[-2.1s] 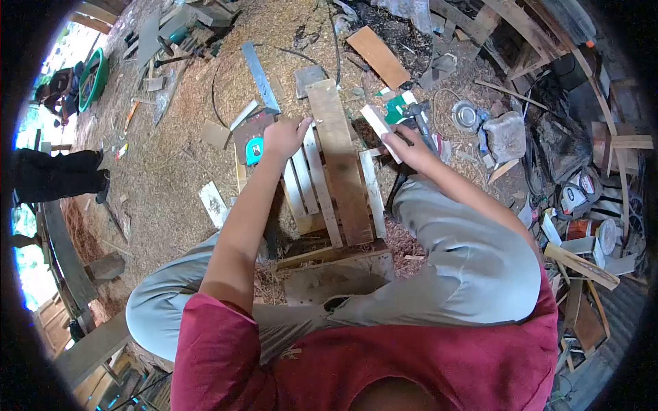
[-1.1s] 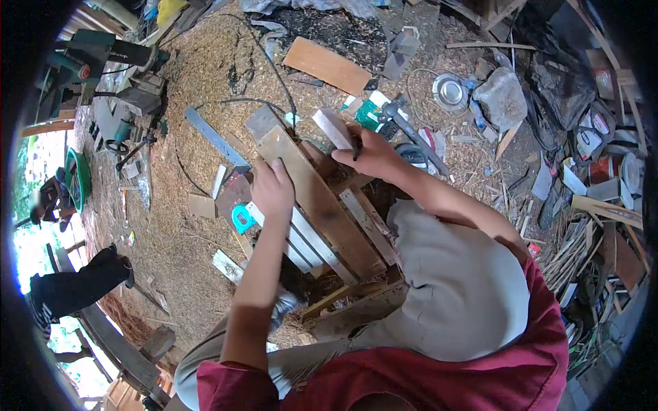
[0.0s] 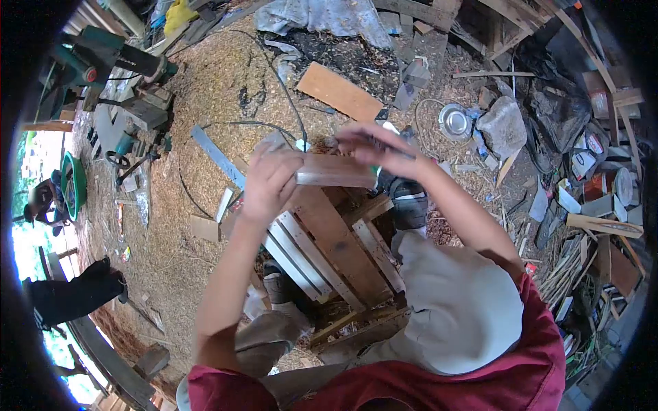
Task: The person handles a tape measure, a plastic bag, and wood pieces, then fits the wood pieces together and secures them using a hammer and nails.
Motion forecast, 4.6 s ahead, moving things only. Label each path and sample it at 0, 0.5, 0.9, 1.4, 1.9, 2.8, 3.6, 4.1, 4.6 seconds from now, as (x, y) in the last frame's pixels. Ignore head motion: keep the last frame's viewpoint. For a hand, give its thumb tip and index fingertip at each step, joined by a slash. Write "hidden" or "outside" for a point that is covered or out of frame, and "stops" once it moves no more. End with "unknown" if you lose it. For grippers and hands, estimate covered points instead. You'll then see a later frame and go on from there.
small pale wood block: (335, 172) (328, 166) (224, 203) (207, 217) (210, 259) (205, 259) (198, 233) (202, 228) (202, 228)
translucent plastic bag: (254, 303) (254, 303) (254, 303) (254, 303) (260, 306) (174, 297) (192, 278) (199, 276) (210, 261)
dark-handled hammer: (409, 139) (391, 163) (386, 163) (320, 234) hidden hidden hidden hidden hidden
black pen: (394, 150) (360, 148) (337, 147) hidden hidden hidden hidden hidden hidden
narrow wooden strip: (247, 275) (247, 275) (247, 275) (247, 275) (247, 275) (197, 292) (249, 281) stops
left hand: (296, 174)/(300, 163) (288, 173)/(290, 163) (189, 228)/(175, 217) (192, 247)/(176, 242) (246, 301)/(236, 297) (156, 320)/(158, 310) (195, 287)/(189, 283) (199, 285)/(194, 276) (208, 275)/(203, 269)
right hand: (351, 161)/(344, 132) (408, 159)/(413, 146) (401, 150)/(403, 144) (246, 208)/(225, 187) (220, 263)/(207, 250) (213, 283)/(210, 260) (204, 241)/(193, 229) (203, 271)/(197, 273) (213, 253)/(208, 250)

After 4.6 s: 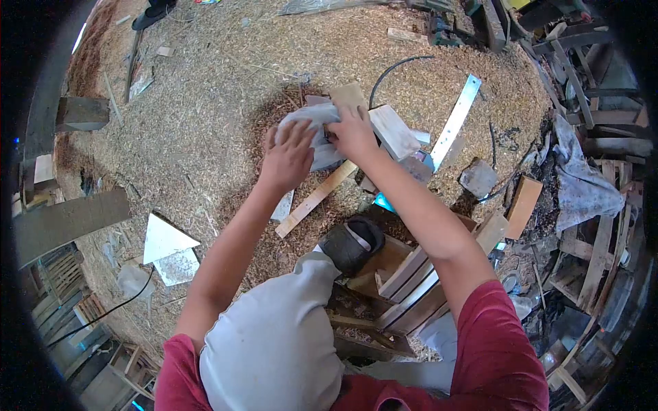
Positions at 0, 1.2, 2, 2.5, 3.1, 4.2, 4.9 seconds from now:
small pale wood block: (394, 132) (394, 132) (394, 132) (394, 132) (414, 111) outside (588, 288)
small metal nail: hidden hidden (333, 122) (353, 115) (342, 104) hidden (580, 240)
left hand: (310, 152)/(311, 138) (306, 161)/(306, 147) (307, 147)/(310, 138) (348, 120)/(346, 116) (349, 108)/(343, 107) unknown
right hand: (333, 139)/(331, 130) (330, 136)/(331, 137) (334, 129)/(336, 122) (364, 118)/(365, 113) (411, 136)/(427, 104) (561, 410)/(552, 401) (571, 295)/(602, 282)

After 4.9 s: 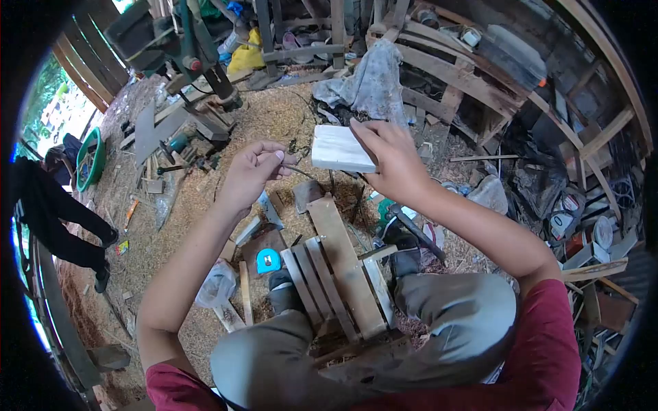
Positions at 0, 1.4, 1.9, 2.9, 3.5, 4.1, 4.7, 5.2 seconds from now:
small pale wood block: (343, 149) (354, 194) (353, 193) (351, 192) (349, 194) (349, 193) (347, 195) (349, 214)
small metal nail: (288, 159) (328, 188) (329, 189) hidden hidden hidden hidden hidden
left hand: (280, 152)/(284, 150) (327, 183)/(329, 182) (327, 188)/(328, 183) (318, 189)/(320, 186) (323, 188)/(323, 182) (327, 196)/(328, 190) (313, 195)/(315, 190) (295, 202)/(299, 209)
right hand: (372, 165)/(355, 121) (361, 205)/(352, 193) (358, 203)/(349, 196) (361, 202)/(353, 191) (357, 203)/(350, 193) (356, 204)/(348, 193) (352, 206)/(345, 197) (351, 224)/(341, 213)

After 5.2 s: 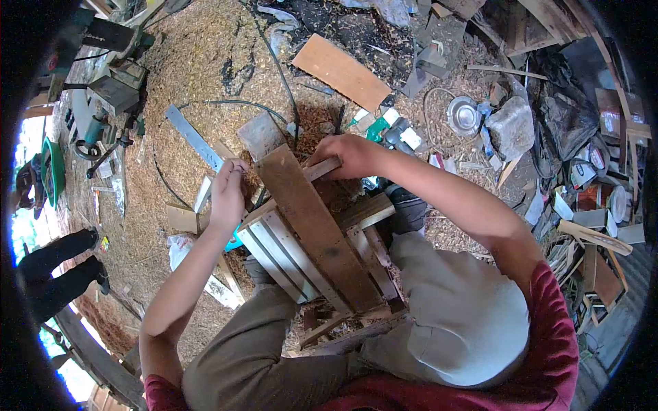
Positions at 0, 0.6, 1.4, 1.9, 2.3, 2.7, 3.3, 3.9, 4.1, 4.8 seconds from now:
small pale wood block: (321, 169) (369, 133) outside (223, 343) (239, 340) (286, 375) (314, 382) outside outside (275, 397)
low wooden stool with white top: (350, 335) (350, 335) (350, 335) (350, 335) (350, 335) (370, 350) (366, 363) outside outside (310, 376)
left hand: (237, 166)/(247, 172) (233, 253)/(213, 245) outside (167, 332)/(202, 311) (195, 303)/(227, 299) (258, 345)/(276, 342) (314, 365)/(325, 360) outside outside (287, 385)/(285, 386)
right hand: (328, 178)/(311, 163) (382, 151)/(378, 125) unknown

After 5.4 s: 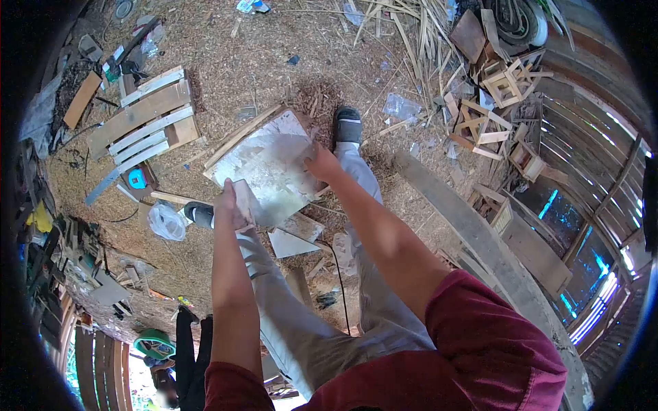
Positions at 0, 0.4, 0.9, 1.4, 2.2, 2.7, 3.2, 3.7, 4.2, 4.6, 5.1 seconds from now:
small pale wood block: (244, 203) (238, 180) (250, 180) (231, 174) (204, 292) (137, 214) (138, 207) (115, 215) (84, 223) (72, 237) (84, 260)
low wooden stool with white top: (267, 167) (268, 166) (267, 163) (268, 169) (228, 160) stops
left hand: (228, 177)/(228, 195) (226, 162)/(214, 169) (246, 161)/(220, 161) (247, 163)/(220, 162) (164, 294)/(179, 267) (119, 223)/(133, 200) (121, 212)/(138, 197) (100, 215)/(112, 207) (64, 231)/(74, 221) (55, 270)/(55, 241) (73, 296)/(68, 270)
right hand: (304, 161)/(314, 143) (294, 156)/(278, 136) (298, 153)/(283, 141) (304, 155)/(283, 142) (287, 142)/(282, 133) (228, 94)/(231, 80) (145, 126)/(143, 105) (140, 108)/(139, 95) (127, 109)/(118, 98) (139, 132)/(128, 101) (158, 128)/(146, 92)

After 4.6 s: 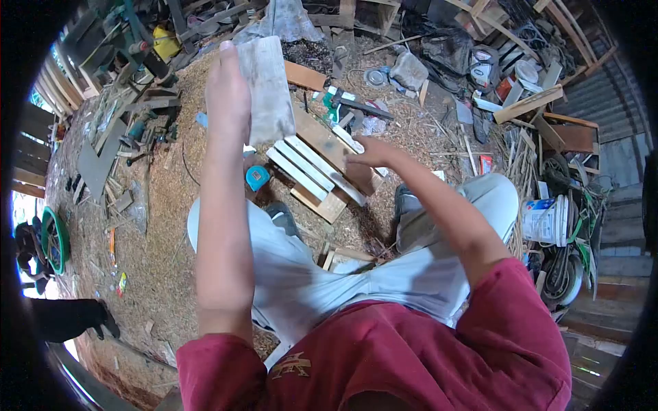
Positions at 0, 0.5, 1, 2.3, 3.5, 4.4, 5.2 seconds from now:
small pale wood block: (265, 90) (220, 115) (262, 95) (270, 112) (235, 91) (243, 82) (215, 84)
slatted wooden assembly: (321, 156) (316, 156) (339, 172) (387, 147) (404, 154) stops
thick yellowish wooden board: (322, 200) (322, 200) (322, 200) (322, 200) (332, 178) (351, 183) (330, 185)
left hand: (224, 45)/(252, 56) (168, 80)/(197, 78) (215, 56)/(243, 62) (226, 50)/(265, 46) (192, 56)/(219, 53) (193, 53)/(214, 48) (175, 63)/(198, 54)
right hand: (345, 163)/(355, 136) (343, 181)/(356, 149) (372, 173)/(384, 181) (421, 161)/(421, 173) (371, 146)/(374, 140) (343, 200)/(339, 175) (310, 182)/(327, 165)

